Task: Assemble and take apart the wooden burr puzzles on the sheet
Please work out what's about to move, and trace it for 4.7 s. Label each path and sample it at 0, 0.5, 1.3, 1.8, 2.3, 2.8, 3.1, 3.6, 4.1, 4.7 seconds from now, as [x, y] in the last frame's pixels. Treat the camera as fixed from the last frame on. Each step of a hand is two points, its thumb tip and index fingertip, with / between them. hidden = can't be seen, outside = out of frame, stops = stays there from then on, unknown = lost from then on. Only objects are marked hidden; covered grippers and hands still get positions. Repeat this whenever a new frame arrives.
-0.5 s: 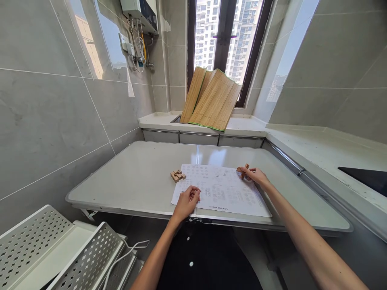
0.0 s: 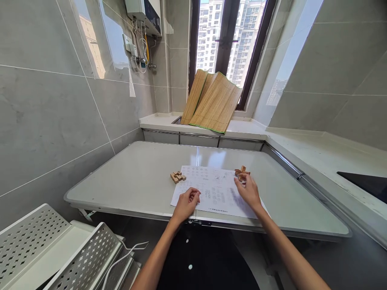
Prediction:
pale wooden burr puzzle: [177, 176] [177, 176] [180, 173] [179, 173] [201, 192] [200, 196] [198, 196] [195, 195] stops
left hand: [201, 193]/[201, 196] [195, 186]/[196, 186] [184, 178]/[180, 169] [184, 178]/[181, 169] [206, 200]/[204, 186] [204, 206]/[199, 188] [200, 208]/[196, 190] stops
right hand: [235, 178]/[237, 177] [221, 192]/[221, 196] [222, 191]/[222, 196] [223, 191]/[223, 195] [224, 191]/[224, 195] [221, 193]/[221, 196] [204, 204]/[206, 199] [206, 194]/[209, 195] [207, 193]/[205, 193] [205, 197]/[204, 193]

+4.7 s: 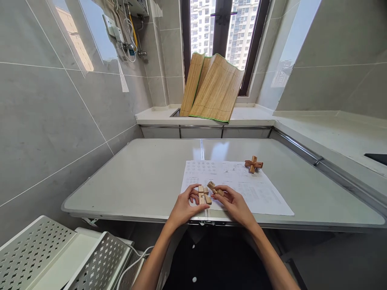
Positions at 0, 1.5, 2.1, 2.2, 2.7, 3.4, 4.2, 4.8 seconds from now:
left hand: [210, 207]/[203, 186] [212, 218]/[209, 193] [208, 206]/[200, 186] [209, 209]/[202, 188] [212, 217]/[206, 193] [200, 193]/[203, 188] [196, 189]/[197, 185] [201, 194]/[202, 188]
right hand: [216, 196]/[215, 190] [212, 202]/[213, 199] [212, 199]/[212, 193] [212, 199]/[212, 192] [213, 199]/[212, 196] [213, 198]/[211, 194] [212, 197]/[210, 193] [212, 199]/[212, 196]

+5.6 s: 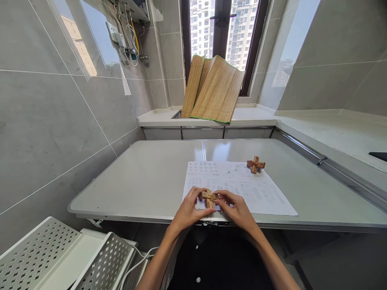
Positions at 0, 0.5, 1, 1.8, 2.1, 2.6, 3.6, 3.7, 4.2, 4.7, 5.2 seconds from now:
pale wooden burr puzzle: [209, 198] [209, 199] [209, 200] [261, 177] [262, 177] [266, 176] stops
left hand: [216, 211]/[211, 192] [216, 214]/[211, 192] [214, 215]/[210, 191] [207, 204]/[207, 197] [206, 202]/[207, 197] [206, 198]/[206, 196] stops
right hand: [216, 200]/[213, 195] [220, 196]/[216, 193] [217, 197]/[218, 206] [265, 174]/[269, 184] [265, 176]/[272, 188] [245, 186]/[250, 198] stops

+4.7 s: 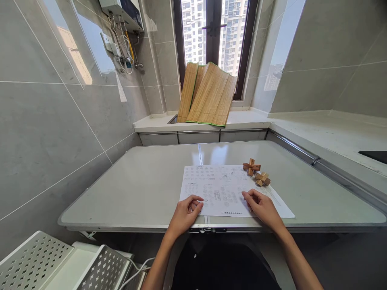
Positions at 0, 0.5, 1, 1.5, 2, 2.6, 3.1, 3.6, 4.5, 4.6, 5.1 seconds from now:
reddish-brown wooden cross puzzle: [252, 167] [252, 167] [252, 167] [252, 167] [252, 167] [252, 167] [252, 167] [252, 167] [241, 167] [232, 170] [210, 196]
left hand: [203, 204]/[204, 203] [203, 203]/[204, 203] [203, 203]/[204, 203] [203, 203]/[204, 202] [203, 203]/[204, 203] [203, 203]/[204, 203] [203, 204]/[204, 203] [202, 205]/[204, 204] [202, 206]/[204, 205] [202, 205]/[204, 204] [204, 207]/[197, 189]
right hand: [242, 193]/[248, 204] [242, 193]/[248, 204] [242, 193]/[248, 204] [243, 193]/[248, 204] [243, 193]/[248, 204] [243, 193]/[249, 204] [242, 194]/[248, 204] [251, 172]/[255, 178] [246, 168]/[247, 167] [238, 171]/[239, 170] [218, 196]/[216, 195]

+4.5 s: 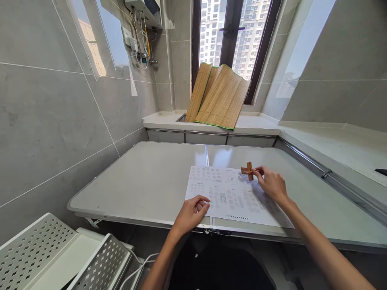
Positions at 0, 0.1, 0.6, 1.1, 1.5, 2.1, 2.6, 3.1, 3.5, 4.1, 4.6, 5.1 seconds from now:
reddish-brown wooden cross puzzle: [249, 171] [241, 173] [218, 196] [214, 202] [213, 205] [212, 206] [214, 195] [212, 196] [211, 199] [211, 203] [212, 208] [209, 207]
left hand: [209, 205]/[210, 204] [209, 204]/[210, 204] [211, 206]/[204, 188] [218, 217]/[211, 191] [219, 222]/[213, 194] [218, 220]/[212, 196] [217, 209]/[215, 203] [209, 201]/[210, 197] [206, 199]/[207, 199] [218, 226]/[208, 188] [218, 227]/[209, 196] [215, 223]/[206, 194]
right hand: [255, 172]/[255, 172] [247, 174]/[247, 174] [226, 197]/[223, 196] [223, 202]/[220, 202] [222, 204]/[219, 204] [221, 205]/[218, 204] [224, 198]/[222, 197] [217, 199]/[214, 198] [222, 200]/[216, 195] [221, 203]/[214, 202] [223, 208]/[216, 208] [215, 215]/[216, 198]

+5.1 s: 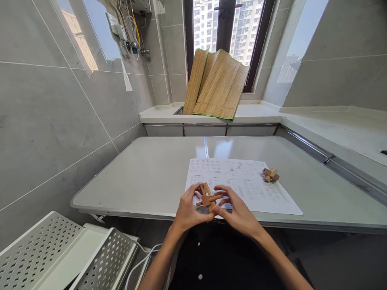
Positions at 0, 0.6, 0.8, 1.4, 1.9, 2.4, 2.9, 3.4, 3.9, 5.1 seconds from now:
slotted brown wooden puzzle piece: hidden hidden [228, 185] [221, 193] [224, 189] stops
left hand: [214, 213]/[205, 186] [214, 207]/[201, 182] [214, 206]/[200, 181] [217, 208]/[204, 183] [219, 214]/[210, 185] [218, 209]/[215, 195] [215, 202]/[216, 191] [216, 204]/[215, 191] [215, 206]/[217, 192] [216, 207]/[215, 192]
right hand: [213, 206]/[215, 189] [221, 191]/[225, 182] [223, 191]/[232, 178] [219, 199]/[221, 185] [224, 201]/[221, 197] [224, 200]/[221, 198] [224, 199]/[222, 198] [226, 199]/[225, 199] stops

